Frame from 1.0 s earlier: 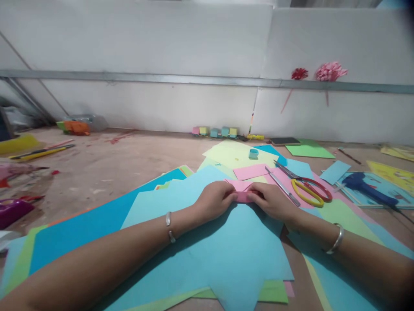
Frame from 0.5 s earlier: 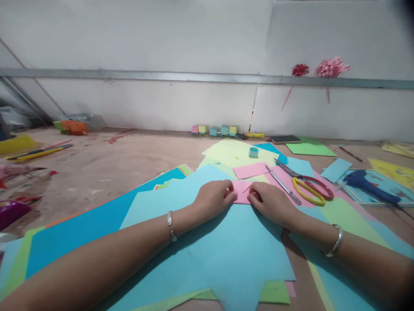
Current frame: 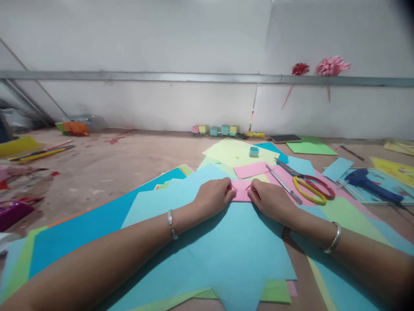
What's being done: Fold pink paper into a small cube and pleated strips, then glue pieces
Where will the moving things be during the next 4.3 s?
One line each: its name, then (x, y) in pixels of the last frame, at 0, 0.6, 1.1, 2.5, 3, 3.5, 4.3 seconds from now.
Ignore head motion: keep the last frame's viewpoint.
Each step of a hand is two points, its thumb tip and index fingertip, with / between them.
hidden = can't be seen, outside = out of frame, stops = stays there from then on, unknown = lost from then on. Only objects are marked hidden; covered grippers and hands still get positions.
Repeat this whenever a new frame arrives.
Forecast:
folded pink paper: (241, 191) (241, 190) (240, 188) (237, 183) (228, 182) (239, 197) (247, 199)
left hand: (232, 190)/(229, 192) (232, 190)/(227, 188) (230, 189)/(234, 171) (222, 182)/(228, 176) (243, 181)/(242, 181) (236, 196)/(244, 190) (245, 227)/(263, 214)
right hand: (251, 188)/(254, 192) (252, 190)/(254, 192) (249, 189)/(245, 178) (259, 187)/(250, 185) (239, 207)/(234, 201) (252, 193)/(242, 193) (263, 174)/(259, 189)

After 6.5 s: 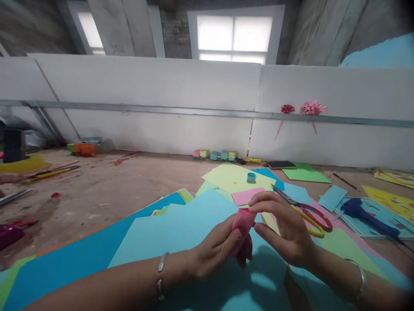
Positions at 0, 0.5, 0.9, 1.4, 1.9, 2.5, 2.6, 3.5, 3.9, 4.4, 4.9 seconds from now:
folded pink paper: (242, 226) (246, 229) (238, 245) (241, 243) (247, 243) (250, 251) (245, 252) (227, 210) (238, 220) (240, 228) (241, 229)
left hand: (247, 228)/(252, 247) (245, 233)/(250, 243) (243, 225)/(238, 232) (241, 226)/(236, 234) (240, 227)/(238, 234) (242, 224)/(238, 233) (243, 224)/(239, 233) (245, 219)/(249, 227) (248, 232)/(248, 235) (230, 244)/(241, 248) (230, 241)/(239, 245)
right hand: (257, 222)/(249, 213) (255, 224)/(257, 231) (249, 232)/(251, 236) (247, 231)/(250, 226) (250, 226)/(249, 233) (249, 221)/(251, 236) (247, 225)/(246, 235) (238, 233)/(237, 232) (260, 214)/(252, 208) (252, 225)/(248, 228) (252, 224)/(249, 232)

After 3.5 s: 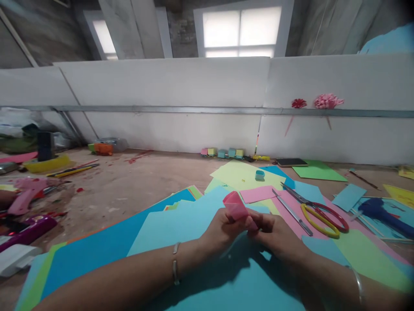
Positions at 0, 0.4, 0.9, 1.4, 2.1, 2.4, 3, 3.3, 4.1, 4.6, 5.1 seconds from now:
folded pink paper: (236, 207) (248, 217) (249, 225) (251, 226) (248, 217) (250, 224) (251, 227) (250, 226) (252, 230) (253, 232) (249, 230)
left hand: (255, 216)/(259, 225) (258, 230)/(258, 233) (240, 241)/(250, 245) (240, 238)/(249, 242) (244, 225)/(249, 231) (253, 247)/(262, 242) (259, 246)/(265, 236) (257, 245)/(262, 235) (241, 236)/(241, 239) (237, 237)/(238, 248) (237, 239)/(235, 247)
right hand: (247, 230)/(247, 229) (270, 212)/(263, 206) (262, 222)/(259, 226) (263, 221)/(260, 229) (262, 220)/(256, 221) (266, 213)/(262, 219) (263, 214)/(261, 205) (263, 217)/(259, 206) (269, 233)/(267, 229) (268, 234)/(265, 237) (261, 239)/(258, 245)

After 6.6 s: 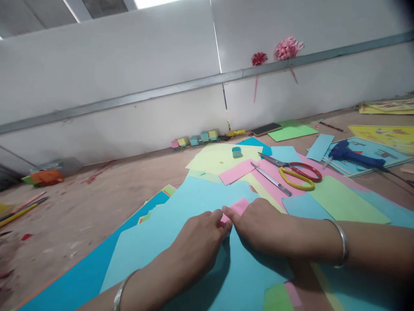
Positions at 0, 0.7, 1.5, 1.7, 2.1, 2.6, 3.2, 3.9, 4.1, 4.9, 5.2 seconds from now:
folded pink paper: (235, 210) (235, 212) (231, 215) (229, 214) (233, 211) (223, 206) (223, 209) (224, 213) (225, 205) (231, 206) (232, 200)
left hand: (217, 231)/(225, 230) (220, 231)/(222, 234) (230, 240)/(213, 232) (222, 224)/(206, 234) (224, 217)/(227, 205) (218, 209)/(222, 214) (215, 199)/(217, 205) (216, 213)/(217, 212) (209, 213)/(215, 203) (210, 207)/(213, 186) (215, 197)/(207, 196)
right hand: (246, 224)/(231, 215) (265, 210)/(247, 192) (260, 224)/(247, 217) unknown

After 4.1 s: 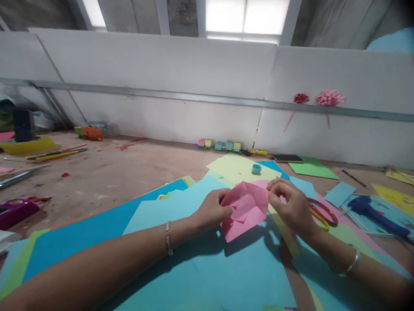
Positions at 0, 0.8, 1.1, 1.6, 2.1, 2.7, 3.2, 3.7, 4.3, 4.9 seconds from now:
folded pink paper: (245, 211) (248, 214) (251, 209) (250, 209) (245, 224) (244, 223) (242, 224) (237, 225) (233, 221) (243, 221)
left hand: (228, 212)/(235, 206) (227, 208)/(234, 191) (234, 201)/(228, 197) (214, 189)/(216, 191) (229, 206)/(233, 200) (228, 212)/(230, 215) (224, 218)/(230, 218) (220, 222)/(225, 220) (189, 213)/(194, 223) (240, 232)/(233, 231)
right hand: (272, 193)/(275, 201) (257, 200)/(257, 207) (255, 196)/(259, 206) (259, 200)/(269, 207) (255, 211)/(260, 216) (253, 211)/(255, 216) (263, 224)/(264, 227) (254, 221)/(252, 223) (257, 222)/(254, 228) (255, 215)/(247, 212)

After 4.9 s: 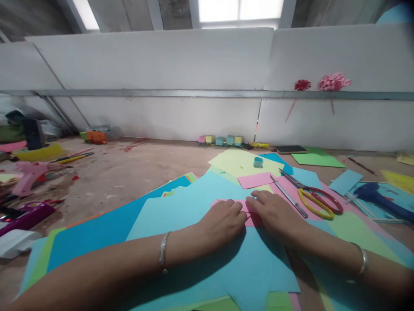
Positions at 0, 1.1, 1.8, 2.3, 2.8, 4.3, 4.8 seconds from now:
folded pink paper: (246, 214) (237, 209) (243, 222) (244, 225) (239, 225) (249, 209) (242, 211)
left hand: (243, 225)/(237, 224) (232, 201)/(229, 205) (235, 212)/(232, 217) (234, 217)/(230, 220) (217, 217)/(210, 225) (249, 199)/(249, 190) (244, 216)/(250, 202)
right hand: (258, 207)/(250, 205) (251, 236)/(233, 231) (251, 211)/(255, 216) (259, 212)/(261, 217) (268, 224)/(271, 231) (253, 203)/(257, 208) (248, 204)/(250, 202)

